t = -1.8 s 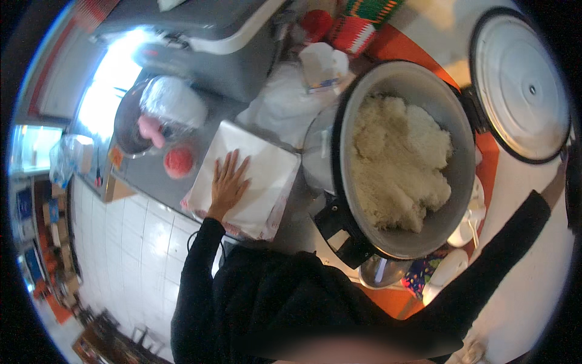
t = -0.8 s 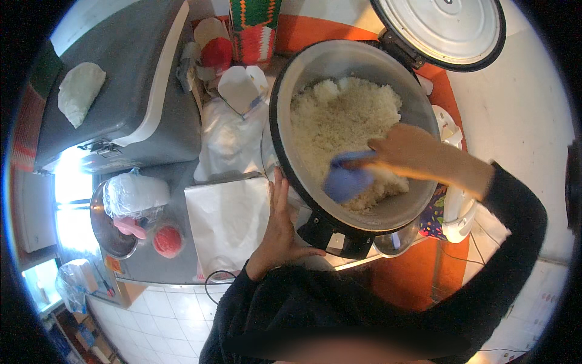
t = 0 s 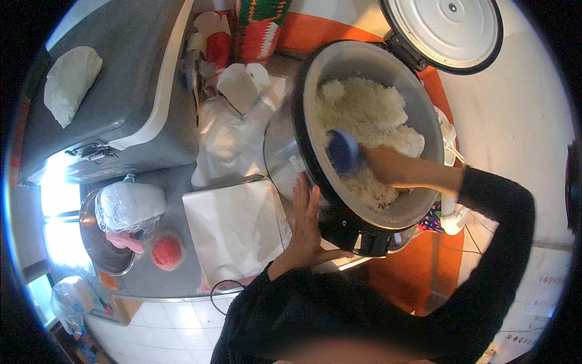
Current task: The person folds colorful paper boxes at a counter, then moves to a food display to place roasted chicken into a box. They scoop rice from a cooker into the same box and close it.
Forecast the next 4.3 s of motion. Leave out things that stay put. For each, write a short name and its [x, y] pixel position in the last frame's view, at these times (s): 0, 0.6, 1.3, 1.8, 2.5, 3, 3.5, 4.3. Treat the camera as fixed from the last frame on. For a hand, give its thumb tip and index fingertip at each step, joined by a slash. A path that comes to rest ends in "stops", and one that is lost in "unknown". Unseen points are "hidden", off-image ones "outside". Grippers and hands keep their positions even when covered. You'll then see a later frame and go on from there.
blue plastic rice scoop: [344, 151] [346, 134] [314, 178] [330, 167] [387, 161] [241, 214] [249, 193] hidden
portion of white rice: hidden hidden hidden hidden [401, 179] [289, 218] [234, 234] [234, 234]
left hand: [352, 252]/[314, 184] [349, 268]/[312, 189] [339, 258]/[297, 176] [342, 254]/[296, 176] [254, 242]/[230, 210] [238, 256]/[204, 222] [234, 260]/[212, 238] [285, 265]/[286, 257]
right hand: [374, 168]/[355, 143] [373, 141]/[353, 122] [363, 192]/[339, 165] [379, 205]/[363, 160] [394, 236]/[387, 212] [264, 234]/[243, 224] [280, 237]/[272, 224] [297, 256]/[297, 252]

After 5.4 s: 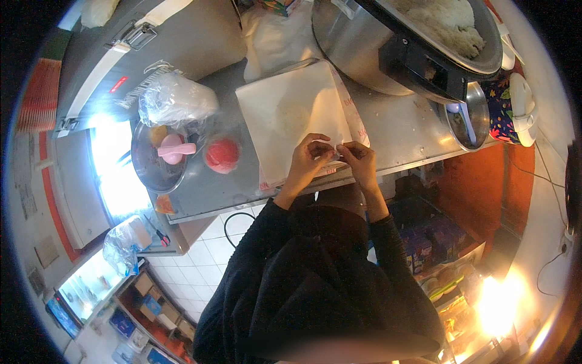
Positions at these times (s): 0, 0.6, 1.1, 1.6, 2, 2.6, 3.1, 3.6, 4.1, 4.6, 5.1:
white wrapping paper sheet: [291, 123] [294, 123] [294, 124] [300, 130] [300, 126] [297, 127] [303, 136] [301, 134] [299, 131] [307, 137] [305, 139]
left hand: [331, 151]/[329, 143] [323, 146]/[320, 140] [321, 114]/[316, 96] [266, 105]/[265, 93] [278, 113]/[273, 96] [306, 133]/[319, 116] [292, 132]/[291, 121] [276, 132]/[272, 122] [275, 148]/[276, 135] [289, 124]/[289, 122] [309, 136]/[296, 126]
right hand: [339, 146]/[338, 147] [360, 144]/[357, 144] [308, 83]/[311, 78] [320, 98]/[318, 88] [344, 129]/[351, 123] [340, 168]/[333, 156] [321, 112]/[323, 108] [316, 124]/[314, 111] [327, 125]/[314, 117] [323, 142]/[317, 126] [323, 150]/[320, 137]

